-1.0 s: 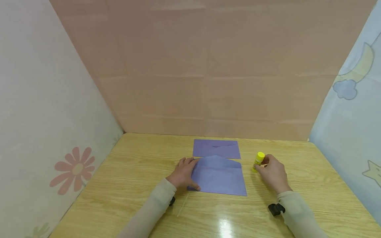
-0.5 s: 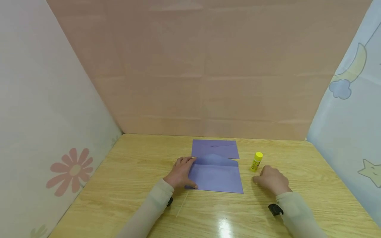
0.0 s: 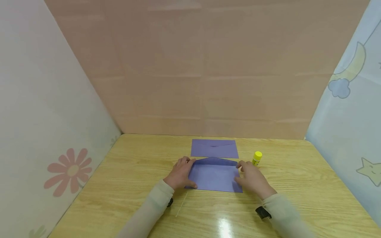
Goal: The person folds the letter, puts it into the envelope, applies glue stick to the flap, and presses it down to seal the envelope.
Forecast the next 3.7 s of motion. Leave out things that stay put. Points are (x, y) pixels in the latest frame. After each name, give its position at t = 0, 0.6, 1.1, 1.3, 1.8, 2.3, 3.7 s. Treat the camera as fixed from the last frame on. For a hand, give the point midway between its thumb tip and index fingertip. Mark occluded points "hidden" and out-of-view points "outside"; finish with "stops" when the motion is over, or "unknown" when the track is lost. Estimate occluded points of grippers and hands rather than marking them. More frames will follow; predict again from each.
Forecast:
left hand: (199, 175) (199, 180) (212, 183) (218, 184) (210, 181) (205, 184) (200, 187)
right hand: (239, 176) (233, 175) (223, 182) (218, 183) (224, 182) (228, 181) (235, 183)

